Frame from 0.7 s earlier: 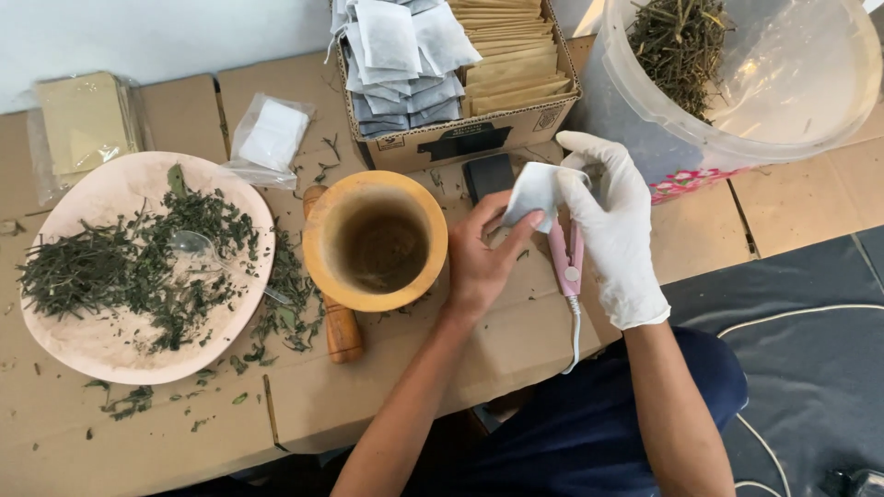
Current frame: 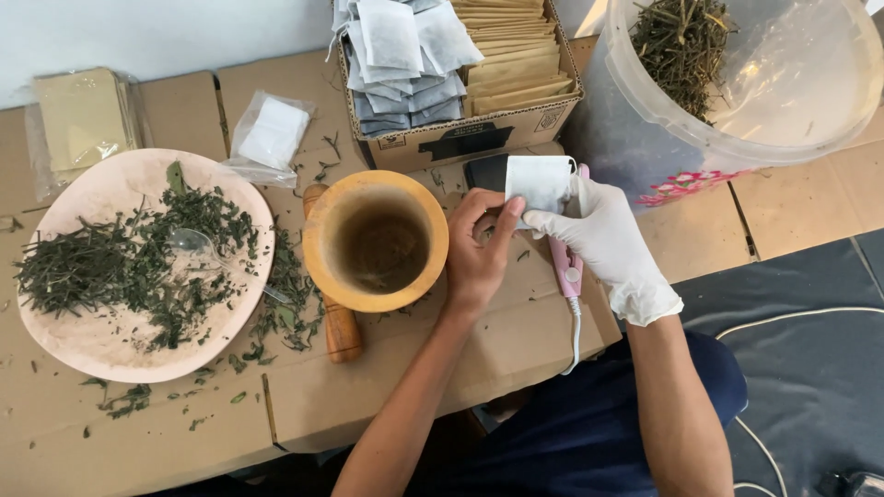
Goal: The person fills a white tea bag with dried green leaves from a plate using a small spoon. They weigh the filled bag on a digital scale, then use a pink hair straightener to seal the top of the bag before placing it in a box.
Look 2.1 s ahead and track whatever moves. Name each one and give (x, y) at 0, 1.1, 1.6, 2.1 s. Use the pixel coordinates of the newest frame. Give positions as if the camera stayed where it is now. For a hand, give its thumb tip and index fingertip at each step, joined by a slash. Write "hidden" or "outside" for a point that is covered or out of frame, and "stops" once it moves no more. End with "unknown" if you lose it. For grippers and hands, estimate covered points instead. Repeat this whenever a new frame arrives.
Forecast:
filled white tea bag: (537, 186) (558, 178) (521, 61) outside
left hand: (516, 200)/(517, 207) (546, 239)/(546, 186) (505, 145)/(511, 82) outside/(424, 6)
right hand: (532, 205)/(549, 188) (573, 195)/(571, 157) (558, 102)/(544, 37) outside

